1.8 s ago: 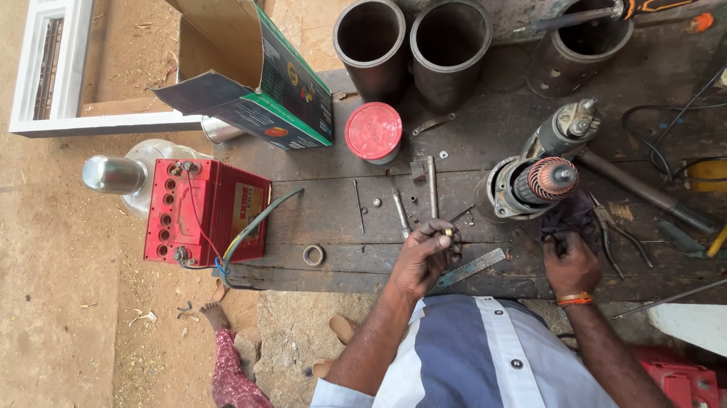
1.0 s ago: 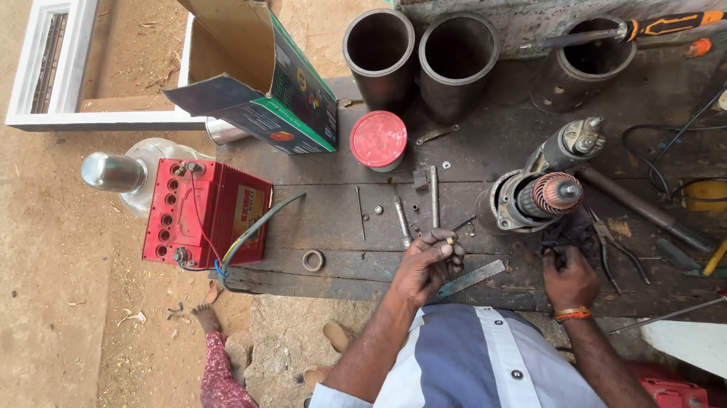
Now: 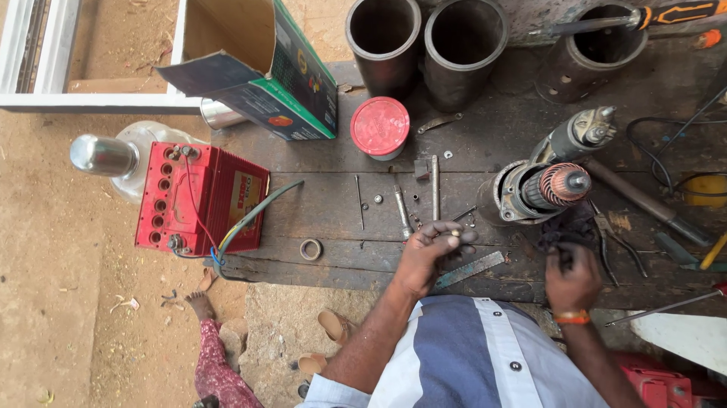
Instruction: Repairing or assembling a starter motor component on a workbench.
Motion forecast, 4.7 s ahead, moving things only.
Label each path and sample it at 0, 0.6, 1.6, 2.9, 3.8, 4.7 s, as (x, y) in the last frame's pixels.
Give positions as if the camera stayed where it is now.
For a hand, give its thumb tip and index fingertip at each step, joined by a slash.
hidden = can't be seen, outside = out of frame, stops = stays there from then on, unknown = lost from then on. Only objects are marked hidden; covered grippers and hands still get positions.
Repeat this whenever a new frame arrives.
small brass bushing: (456, 233) (478, 254) hidden hidden hidden hidden
left hand: (454, 239)/(459, 227) (473, 259)/(478, 245) (476, 269)/(482, 249) (473, 174)/(474, 160) (378, 257)/(374, 251) (379, 252)/(373, 253)
right hand: (550, 251)/(561, 251) (493, 258)/(489, 254) (489, 260)/(484, 263) (557, 267)/(551, 269) (546, 263)/(544, 267) (547, 266)/(546, 269)

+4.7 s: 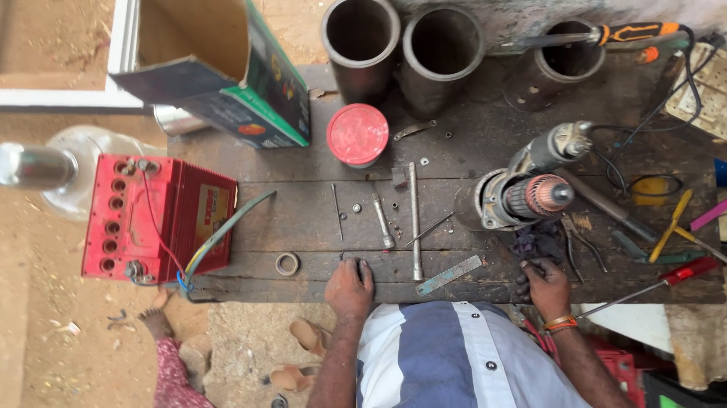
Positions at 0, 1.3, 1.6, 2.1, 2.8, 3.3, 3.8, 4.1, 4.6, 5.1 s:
left hand: (363, 262)/(357, 263) (368, 263)/(362, 264) (374, 265)/(367, 264) (368, 272)/(352, 259) (384, 295)/(372, 274) (386, 292)/(373, 276) (378, 283)/(370, 275) (379, 285)/(370, 276) (375, 288)/(366, 282) (375, 289)/(365, 282)
right hand: (523, 264)/(522, 267) (527, 262)/(528, 265) (526, 264)/(526, 266) (521, 265)/(525, 264) (529, 281)/(526, 279) (524, 283)/(519, 280) (529, 271)/(527, 270) (529, 268)/(526, 270) (527, 266)/(526, 268) (507, 268)/(507, 266)

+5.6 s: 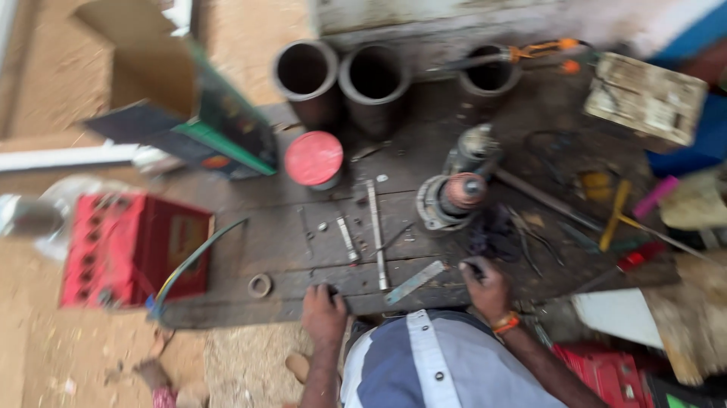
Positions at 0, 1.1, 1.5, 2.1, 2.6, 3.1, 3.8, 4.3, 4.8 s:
left hand: (339, 295)/(330, 288) (339, 296)/(329, 286) (409, 308)/(419, 282) (350, 271)/(399, 261) (347, 284)/(389, 272) (335, 289)/(373, 273) (327, 288)/(354, 265) (328, 287)/(346, 260) (372, 288)/(376, 276)
right hand: (464, 265)/(466, 262) (463, 265)/(463, 261) (459, 288)/(436, 277) (525, 259)/(473, 243) (487, 250)/(442, 244) (459, 241)/(419, 245) (418, 220)/(398, 223) unknown

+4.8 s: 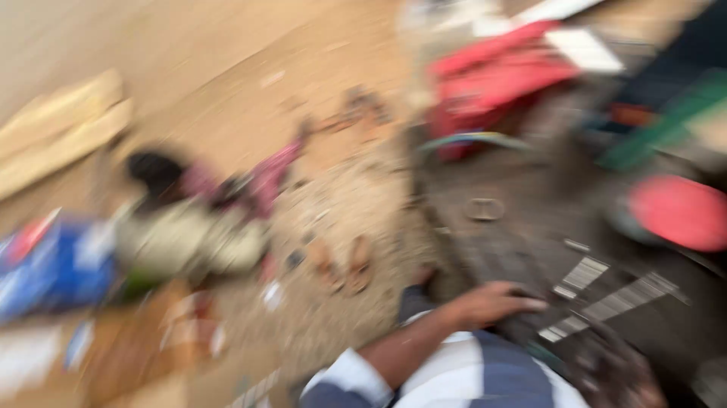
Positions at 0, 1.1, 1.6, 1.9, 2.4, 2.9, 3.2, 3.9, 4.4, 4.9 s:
open green and black cardboard box: (665, 108) (665, 108) (665, 108) (665, 108) (665, 108) (665, 108) (665, 108) (665, 108) (673, 77) (674, 87)
left hand: (539, 306)/(537, 301) (521, 336)/(502, 327) (524, 340)/(507, 332) (514, 337)/(500, 325) (511, 336)/(495, 320) (517, 337)/(500, 322) (517, 332)/(499, 324) (567, 233)/(555, 228) (606, 124)/(617, 118) (587, 144)/(613, 131)
right hand: (618, 400)/(566, 364) outside outside outside outside outside outside outside outside outside

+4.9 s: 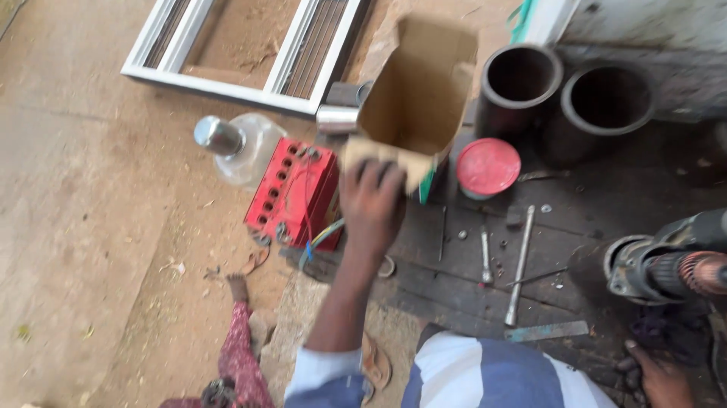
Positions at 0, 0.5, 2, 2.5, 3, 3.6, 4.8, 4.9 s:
open green and black cardboard box: (415, 113) (410, 115) (395, 102) stops
left hand: (398, 186)/(401, 172) (387, 168)/(387, 138) (455, 337)/(449, 279) (454, 331)/(445, 274) (452, 335)/(440, 274) (456, 342)/(443, 278) stops
right hand: (635, 354)/(623, 349) (628, 358)/(620, 372) outside outside outside outside unknown

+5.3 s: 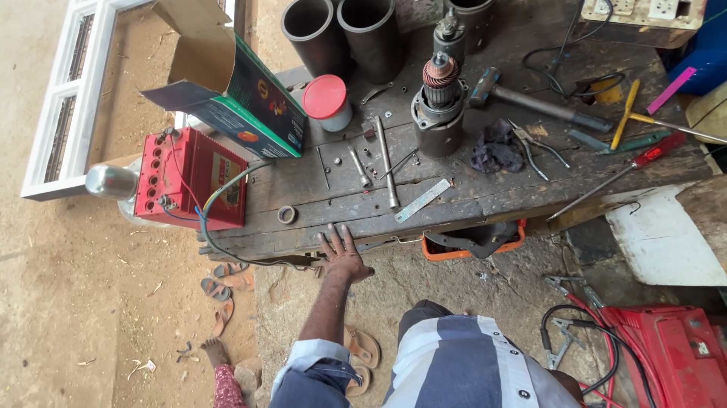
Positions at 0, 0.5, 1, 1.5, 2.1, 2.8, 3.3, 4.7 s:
left hand: (375, 272)/(344, 226) (373, 273)/(343, 227) (373, 277)/(343, 229) (367, 278)/(343, 232) (366, 282)/(349, 235) (368, 286)/(351, 236) (370, 285)/(351, 236) (358, 286)/(347, 239)

